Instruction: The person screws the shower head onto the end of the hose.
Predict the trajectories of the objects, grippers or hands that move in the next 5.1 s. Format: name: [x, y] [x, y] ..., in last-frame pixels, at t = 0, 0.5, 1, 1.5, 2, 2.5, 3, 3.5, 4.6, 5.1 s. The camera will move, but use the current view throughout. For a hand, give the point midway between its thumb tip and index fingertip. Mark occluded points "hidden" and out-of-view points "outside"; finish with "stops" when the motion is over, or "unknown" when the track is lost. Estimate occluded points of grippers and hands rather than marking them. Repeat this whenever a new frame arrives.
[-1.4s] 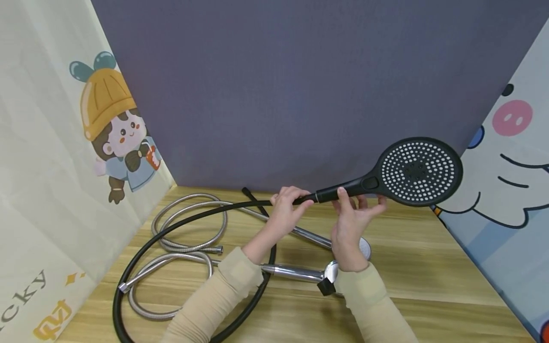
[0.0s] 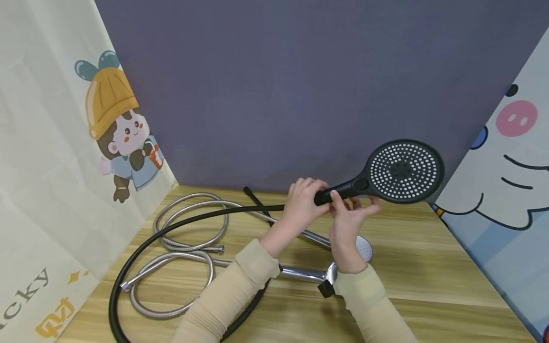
black shower head: [388, 175] [380, 171] [368, 163] [351, 167] [343, 179] [344, 190] [343, 196] [342, 195] [340, 196] [339, 201]
black shower hose: [163, 232] [162, 229] [157, 233] [152, 236] [149, 235] [150, 232] [150, 233] [150, 233] [156, 229] [157, 228]
left hand: [333, 197] [325, 190] [319, 188] [307, 189] [298, 194] [297, 200] [299, 204] [299, 205] [285, 217] [272, 226]
right hand: [357, 190] [351, 190] [358, 200] [381, 201] [392, 190] [389, 186] [382, 192] [379, 191] [377, 193] [372, 199]

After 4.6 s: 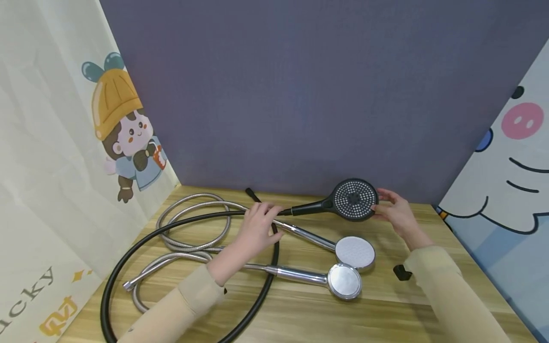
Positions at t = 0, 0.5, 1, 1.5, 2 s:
black shower head: [342, 201] [341, 205] [340, 210] [340, 214] [340, 215]
left hand: [286, 222] [273, 231] [265, 238] [266, 242] [264, 243]
right hand: [380, 198] [374, 205] [372, 210] [371, 216] [369, 218]

